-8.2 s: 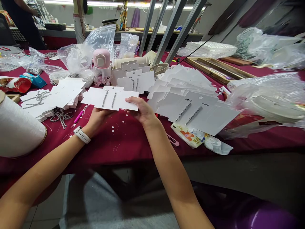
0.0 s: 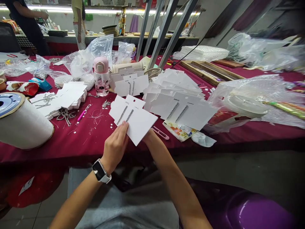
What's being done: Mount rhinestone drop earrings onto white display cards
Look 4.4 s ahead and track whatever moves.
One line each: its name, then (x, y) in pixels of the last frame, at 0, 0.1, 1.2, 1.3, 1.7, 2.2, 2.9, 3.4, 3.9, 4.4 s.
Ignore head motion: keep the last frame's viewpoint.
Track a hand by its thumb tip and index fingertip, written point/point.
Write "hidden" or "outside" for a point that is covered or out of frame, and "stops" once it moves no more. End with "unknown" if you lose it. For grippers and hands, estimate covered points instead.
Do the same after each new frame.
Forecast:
white display card with rhinestone earrings: (132, 118) (129, 116) (119, 127) (119, 126) stops
left hand: (126, 135)/(130, 124) (124, 133)/(128, 122) (111, 146)/(114, 145) (110, 136)/(108, 130) (117, 126)/(113, 127) (116, 126)/(115, 127) (116, 126)/(115, 127) (116, 125)/(114, 125) stops

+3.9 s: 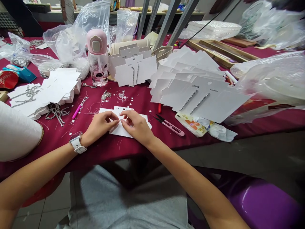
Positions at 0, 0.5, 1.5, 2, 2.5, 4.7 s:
left hand: (119, 121)/(118, 122) (119, 121)/(115, 122) (120, 120)/(118, 122) (119, 120)/(115, 122) (109, 123)/(107, 124) (115, 124)/(113, 124)
right hand: (123, 120)/(120, 117) (121, 124)/(118, 120) (119, 126)/(118, 125) (120, 121)/(120, 124) (125, 126)/(127, 127) (126, 170)/(120, 155)

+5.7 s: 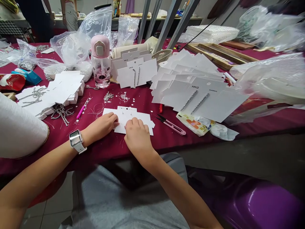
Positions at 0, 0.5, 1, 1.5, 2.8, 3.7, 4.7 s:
left hand: (118, 124)/(116, 124) (115, 122)/(114, 126) (124, 127)/(123, 127) (120, 134)/(124, 125) (122, 124)/(119, 116) (120, 122)/(118, 115) (118, 123)/(120, 116)
right hand: (129, 130)/(127, 127) (134, 129)/(126, 124) (132, 129)/(127, 127) (131, 127)/(128, 126) (123, 122)/(123, 124) (120, 125)/(118, 120) (119, 126)/(117, 126)

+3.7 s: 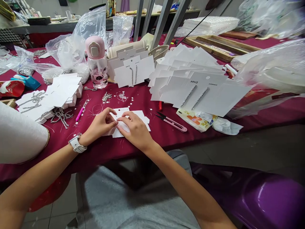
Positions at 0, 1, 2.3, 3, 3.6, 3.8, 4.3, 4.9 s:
left hand: (119, 123)/(116, 116) (117, 123)/(119, 116) (119, 123)/(118, 116) (119, 122)/(117, 116) (117, 124)/(119, 119) (116, 127)/(123, 124) (115, 125)/(113, 127) (113, 126)/(109, 129)
right hand: (119, 125)/(117, 121) (119, 126)/(117, 126) (118, 127)/(117, 128) (117, 125)/(117, 124) (121, 125)/(121, 126) (123, 125)/(122, 126) (124, 125)/(123, 127) (127, 136)/(126, 138)

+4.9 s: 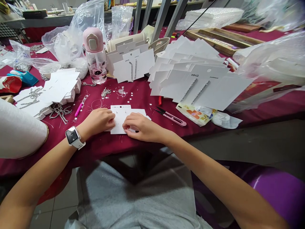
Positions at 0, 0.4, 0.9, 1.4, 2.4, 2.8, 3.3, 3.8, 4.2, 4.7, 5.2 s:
pink thread snips: (172, 116) (172, 116) (172, 116) (172, 116) (161, 109) (134, 119) (130, 120) (129, 122) (129, 122) (136, 122) (134, 129)
left hand: (113, 121)/(108, 124) (111, 120)/(106, 123) (115, 122)/(111, 125) (116, 122)/(113, 124) (117, 120)/(116, 120) (118, 120)/(116, 121) (119, 119)/(117, 121) (119, 119)/(117, 121) (119, 119)/(117, 121) (108, 110)/(105, 112) (114, 134)/(118, 131)
right hand: (126, 130)/(126, 133) (126, 135)/(126, 139) (120, 127)/(121, 122) (119, 125)/(120, 123) (157, 108)/(156, 109) (131, 110)/(140, 122) (129, 112)/(139, 122) (128, 113)/(136, 123) (129, 113)/(136, 124) (133, 125)/(134, 120) (133, 130)/(130, 121)

